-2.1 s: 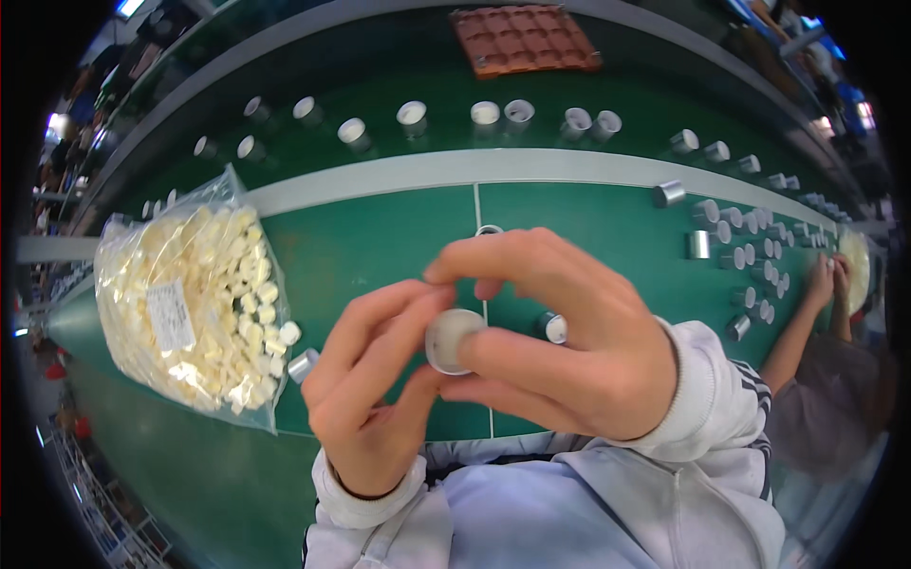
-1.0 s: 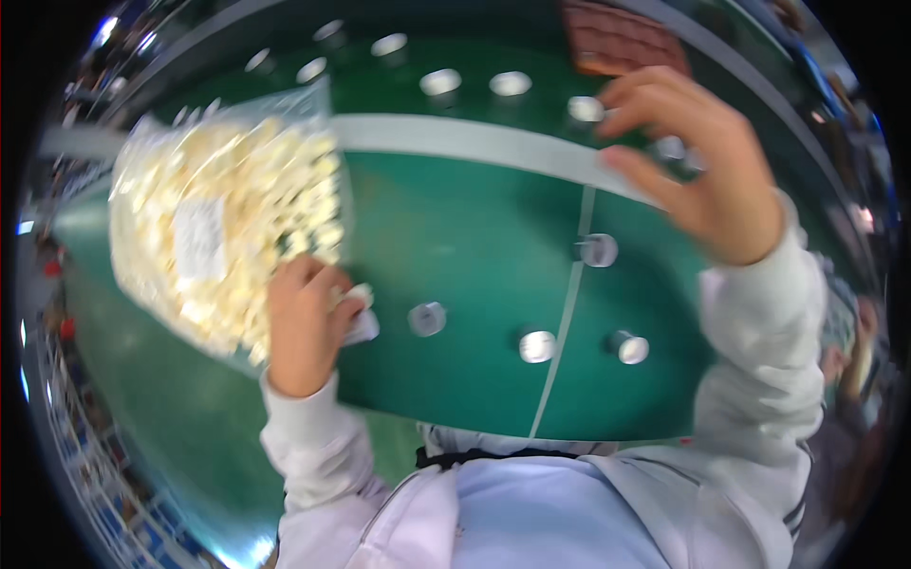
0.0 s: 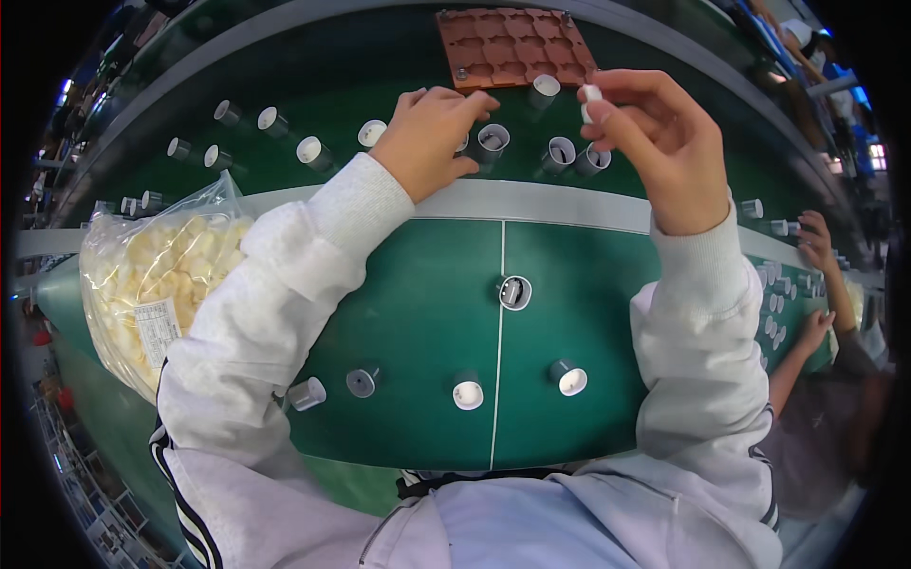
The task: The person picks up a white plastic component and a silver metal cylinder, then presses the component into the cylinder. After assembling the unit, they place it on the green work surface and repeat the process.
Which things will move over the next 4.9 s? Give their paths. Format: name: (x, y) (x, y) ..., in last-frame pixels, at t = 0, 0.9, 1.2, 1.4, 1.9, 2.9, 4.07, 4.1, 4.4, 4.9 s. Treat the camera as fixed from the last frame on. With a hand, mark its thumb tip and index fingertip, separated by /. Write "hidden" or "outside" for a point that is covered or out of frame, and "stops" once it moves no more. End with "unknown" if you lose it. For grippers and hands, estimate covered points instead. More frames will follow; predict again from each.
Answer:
silver metal cylinder: (492, 142) outside (404, 326) (412, 355) (520, 356) (540, 430) (534, 472) (535, 475) (535, 462) (582, 98)
white plastic disc: (589, 102) (474, 144) (479, 130) (549, 300) (594, 398) (559, 462) (544, 494) (545, 496) (544, 482) hidden
left hand: (483, 151)/(496, 115) (451, 41)/(412, 0) (434, 370)/(395, 268) (462, 382)/(399, 302) (548, 377)/(496, 313) (539, 448)/(543, 377) (515, 462)/(541, 412) (513, 463)/(539, 415) (511, 453)/(537, 403) (341, 369)/(309, 331)
right hand: (593, 115)/(595, 87) (489, 150)/(480, 126) (488, 132)/(496, 124) (566, 284)/(567, 270) (577, 410)/(579, 400) (580, 462)/(577, 451) (561, 476)/(551, 461) (564, 475)/(554, 463) (557, 468)/(566, 448) (588, 106)/(597, 87)

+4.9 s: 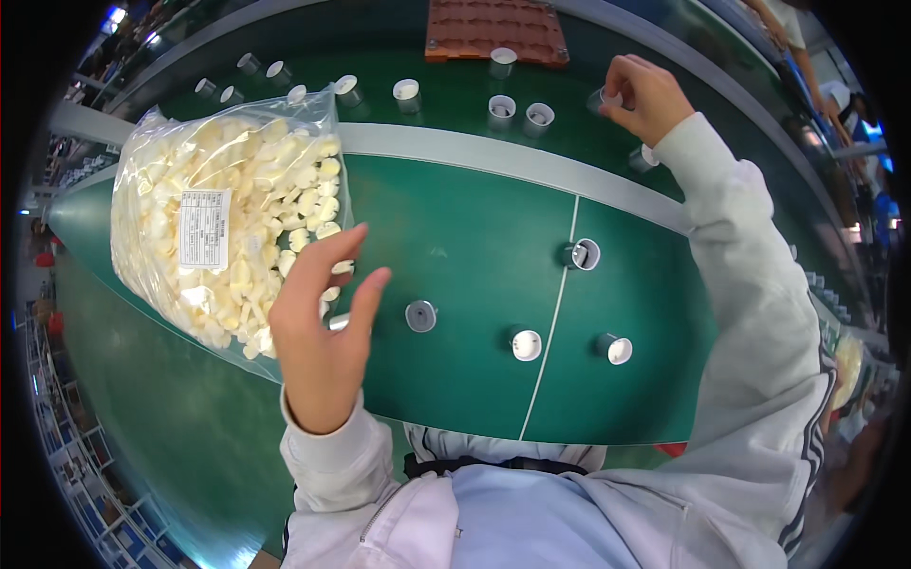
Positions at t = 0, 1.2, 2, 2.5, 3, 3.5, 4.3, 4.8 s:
silver metal cylinder: (604, 101) (550, 111) stops
silver metal cylinder: (501, 111) (501, 111) (501, 111) (501, 111) (498, 284) (523, 335) (542, 338) (552, 347)
white plastic disc: hidden (384, 267) (557, 299) (623, 314) (570, 317) (536, 337) (542, 338) (550, 345)
left hand: (382, 279)/(363, 232) (367, 292)/(370, 270) (530, 326)/(552, 313) (459, 244)/(460, 196) (514, 312)/(511, 245) (539, 365)/(515, 275) (536, 361)/(519, 297) (541, 374)/(529, 319)
right hand: (609, 105)/(618, 91) (482, 280)/(448, 209) (571, 332)/(578, 276) (621, 350)/(632, 303) (578, 347)/(590, 313) (553, 373)/(553, 346) (558, 398)/(563, 348) (555, 382)/(556, 346)

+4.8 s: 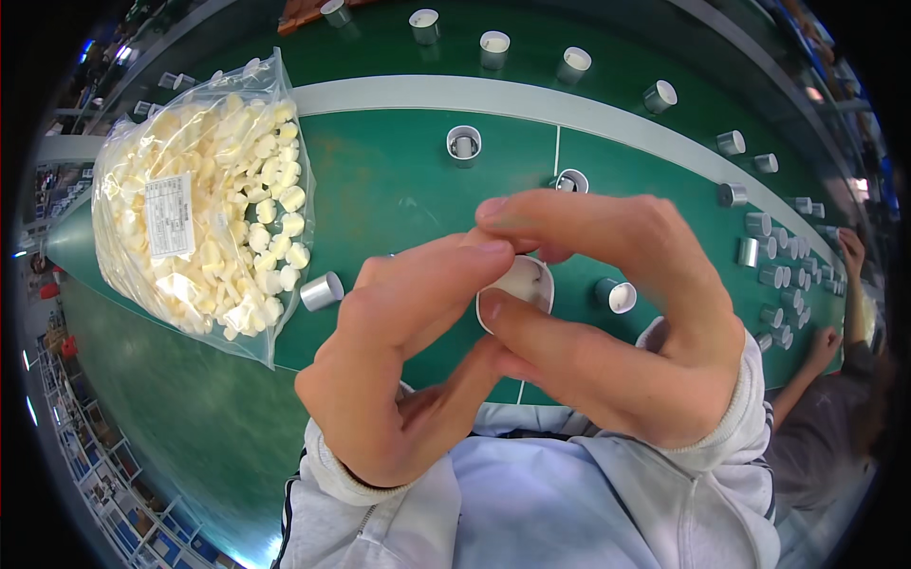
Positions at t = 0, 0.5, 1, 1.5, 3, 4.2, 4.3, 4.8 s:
silver metal cylinder: (514, 294) (505, 329) (580, 334) (605, 320) (702, 287) (665, 294) stops
white plastic disc: (515, 292) (505, 327) (572, 343) hidden (710, 322) (689, 290) (689, 290) (681, 292)
left hand: (513, 332)/(466, 255) (521, 362)/(418, 203) (510, 364)/(466, 249) (537, 323)/(579, 252) (693, 317)/(688, 276) (647, 300)/(667, 282) stops
right hand: (532, 342)/(517, 293) (548, 354)/(527, 264) (563, 367)/(592, 303) (580, 341)/(594, 318) (680, 336)/(709, 320) (671, 314)/(687, 295) (672, 314)/(688, 294) (665, 316)/(678, 297)

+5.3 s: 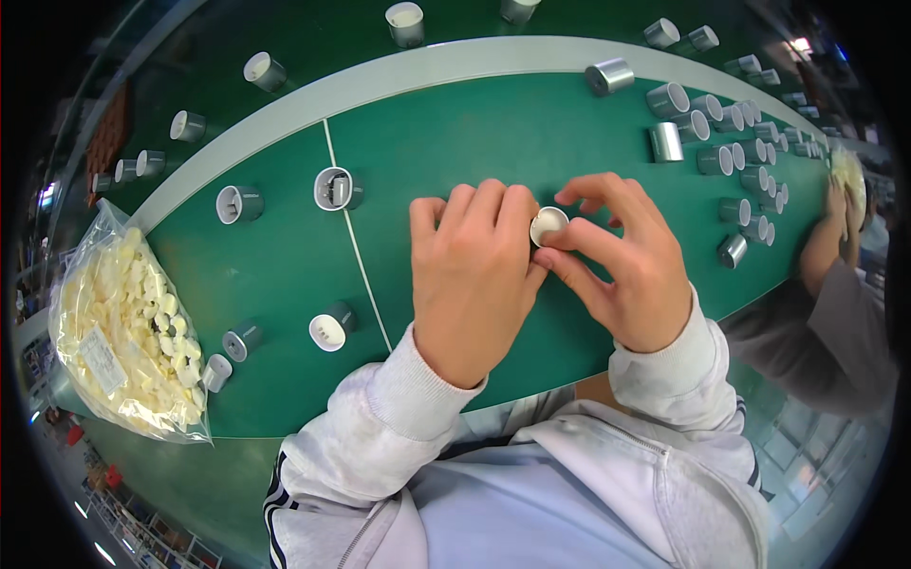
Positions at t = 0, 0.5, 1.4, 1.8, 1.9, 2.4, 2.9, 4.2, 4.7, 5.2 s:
silver metal cylinder: (547, 229) (409, 50) (204, 78) stops
silver metal cylinder: (238, 203) (238, 203) (238, 203) (238, 203) (238, 203) (257, 207) (258, 213) (239, 224) (251, 228) (228, 241)
white plastic disc: (549, 228) (394, 31) (140, 132) stops
white plastic disc: hidden hidden (182, 321) (194, 264) (194, 203) (249, 204) (253, 207) hidden (255, 230) (233, 238)
left hand: (535, 250)/(524, 223) (325, 273)/(233, 215) (171, 330)/(176, 324) (187, 277)/(185, 240) (215, 248)/(182, 208) (272, 224)/(226, 181) (274, 229)/(231, 186) (279, 234)/(223, 193) (260, 246)/(206, 195) (219, 261)/(168, 211)
right hand: (558, 256)/(565, 235) (445, 71)/(430, 36) (200, 250)/(139, 245) (231, 266)/(184, 272) (234, 214)/(190, 211) (278, 212)/(247, 202) (276, 218)/(260, 204) (260, 219)/(247, 207) (279, 219)/(241, 201) (271, 233)/(224, 216)

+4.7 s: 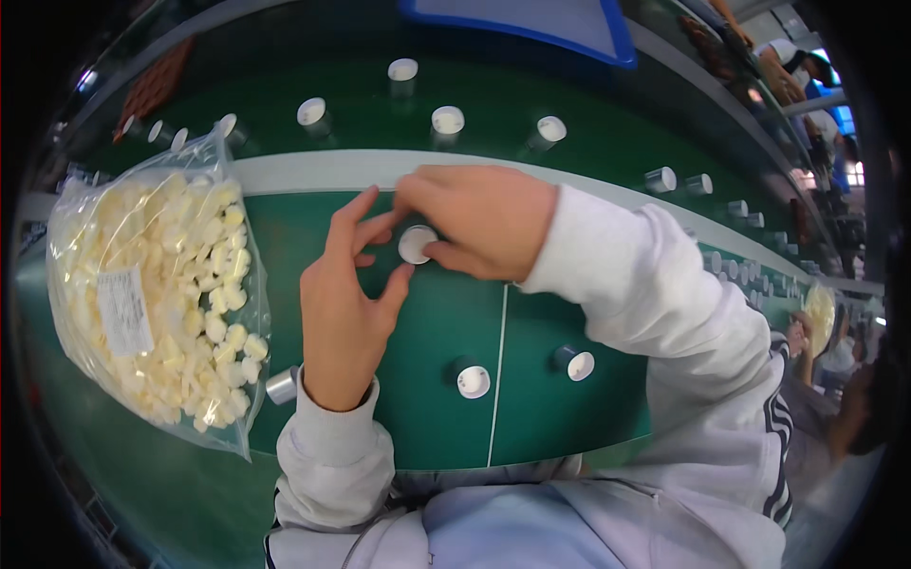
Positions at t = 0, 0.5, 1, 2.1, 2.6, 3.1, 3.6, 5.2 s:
silver metal cylinder: (417, 242) (430, 248) hidden (423, 275) (423, 275) (440, 282) stops
white plastic disc: (417, 245) (429, 258) hidden (410, 279) (413, 270) (444, 278) (432, 287) (435, 289)
left hand: (412, 262)/(387, 187) (405, 261)/(410, 187) (409, 281)/(427, 206) (399, 271)/(371, 213) (410, 276)/(391, 229) (445, 300)/(430, 257) (438, 302)/(431, 273) (436, 299)/(431, 271)
right hand: (440, 245)/(409, 211) (444, 256)/(419, 221) (406, 283)/(388, 261) (429, 264)/(416, 244) (461, 274)/(439, 260) (484, 295)/(462, 270) (479, 304)/(454, 284) (473, 298)/(451, 269)

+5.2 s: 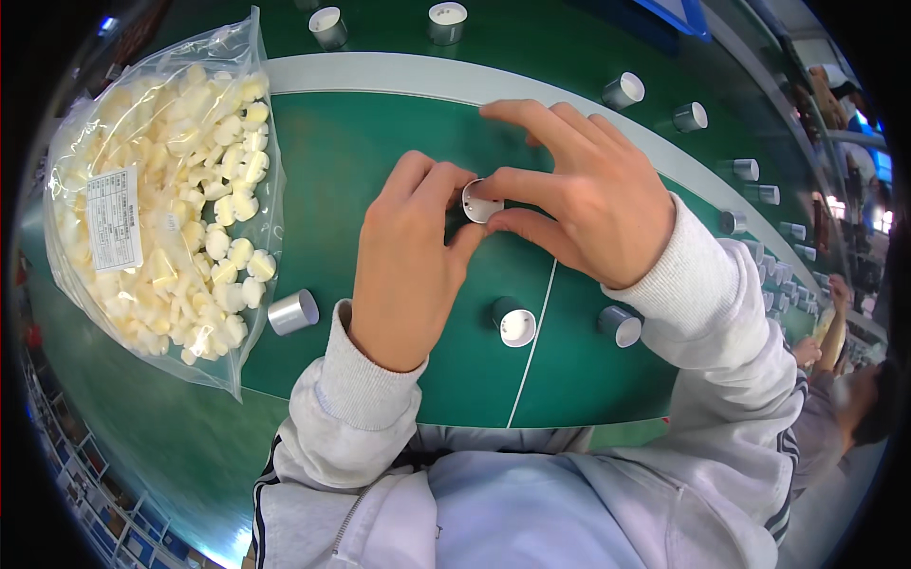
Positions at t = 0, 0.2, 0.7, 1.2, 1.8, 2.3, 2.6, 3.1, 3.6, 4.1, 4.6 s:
silver metal cylinder: (478, 202) (483, 201) (557, 9) (579, 7) (579, 7) (579, 7) (579, 7) (579, 7) (579, 7) (579, 7) hidden
white plastic disc: (483, 201) (487, 202) (528, 102) outside outside outside outside outside outside outside hidden
white plastic disc: hidden hidden hidden hidden (610, 315) (614, 298) (627, 265) (585, 235) (610, 216) (627, 213) (589, 221)
left hand: (470, 223)/(469, 190) (469, 225)/(470, 189) (273, 246)/(251, 222) (266, 257)/(264, 250) (577, 319)/(566, 272) (591, 308)/(597, 262) (605, 307)/(610, 276) (570, 257)/(583, 233) (588, 250)/(595, 226) (565, 238)/(587, 188) (564, 237)/(580, 193)
right hand: (513, 224)/(495, 188) (510, 234)/(494, 204) (564, 15)/(575, 9) (644, 84)/(642, 40) (619, 342)/(640, 336) (634, 322)/(650, 311) (626, 297)/(655, 267) (634, 271)/(646, 247) (621, 246)/(634, 217) (624, 243)/(639, 218) (586, 247)/(602, 224)

